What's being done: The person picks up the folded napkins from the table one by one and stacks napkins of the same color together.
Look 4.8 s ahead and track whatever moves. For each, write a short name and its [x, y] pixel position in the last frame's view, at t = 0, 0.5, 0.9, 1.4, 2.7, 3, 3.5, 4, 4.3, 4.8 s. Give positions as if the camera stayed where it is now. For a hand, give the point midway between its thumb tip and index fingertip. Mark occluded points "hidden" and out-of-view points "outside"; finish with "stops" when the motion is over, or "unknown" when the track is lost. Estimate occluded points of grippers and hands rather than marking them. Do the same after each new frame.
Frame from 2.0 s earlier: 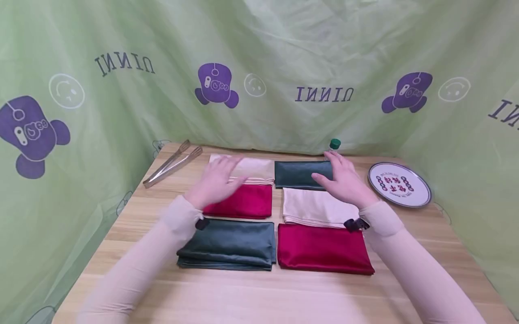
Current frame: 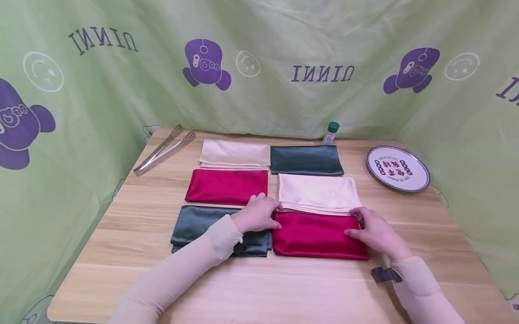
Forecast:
red folded napkin: [319, 234] [319, 236] [318, 237] [319, 230] [317, 222] [308, 209] [274, 193] [241, 186] [233, 185] [228, 186]
left hand: [282, 221] [281, 222] [284, 221] [286, 211] [281, 214] [271, 202] [239, 187] [206, 182] [201, 180] [196, 178]
right hand: [349, 225] [349, 228] [358, 224] [360, 214] [352, 217] [344, 205] [310, 186] [276, 177] [268, 178] [261, 182]

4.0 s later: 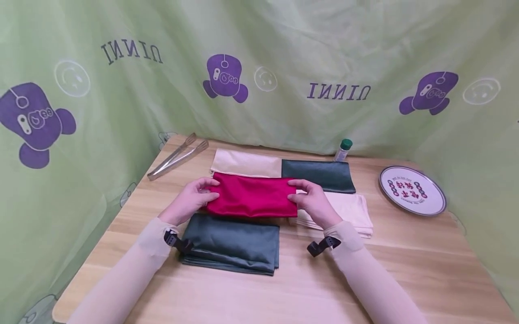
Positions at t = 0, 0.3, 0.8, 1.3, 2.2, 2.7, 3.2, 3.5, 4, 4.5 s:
red folded napkin: [253, 196] [245, 195] [238, 196] [238, 197] [241, 190] stops
left hand: [219, 190] [213, 187] [209, 186] [205, 187] [193, 211] [196, 228] [201, 231] [196, 227] [195, 226] [192, 227]
right hand: [288, 190] [279, 190] [272, 194] [275, 194] [285, 224] [275, 245] [267, 248] [267, 242] stops

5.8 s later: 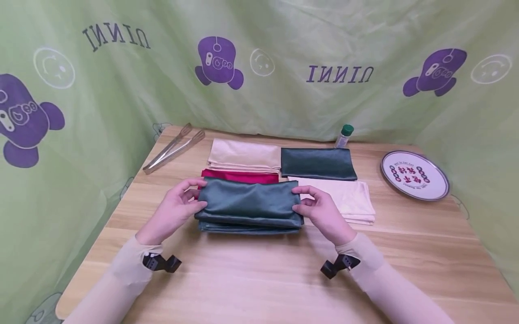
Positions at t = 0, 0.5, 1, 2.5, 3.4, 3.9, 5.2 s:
dark green folded napkin: [249, 205] [271, 187] [291, 174] [321, 154] [317, 157] stops
left hand: [206, 194] [229, 177] [251, 165] [288, 147] [289, 158] [298, 186] [300, 192]
right hand: [293, 200] [314, 182] [330, 169] [355, 148] [353, 157] [362, 169] [358, 197]

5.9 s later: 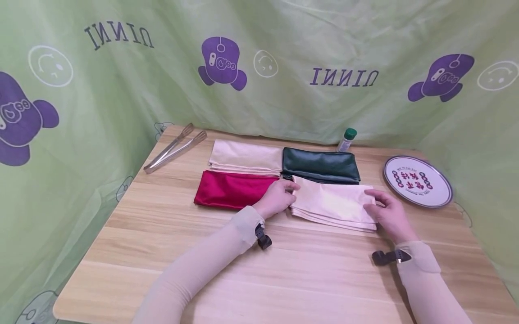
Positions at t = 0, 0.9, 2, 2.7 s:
cream folded napkin: [334, 203] [332, 198] [287, 173] [257, 156]
left hand: [298, 193] [294, 188] [249, 163] [222, 147]
right hand: [368, 199] [369, 193] [323, 166] [291, 146]

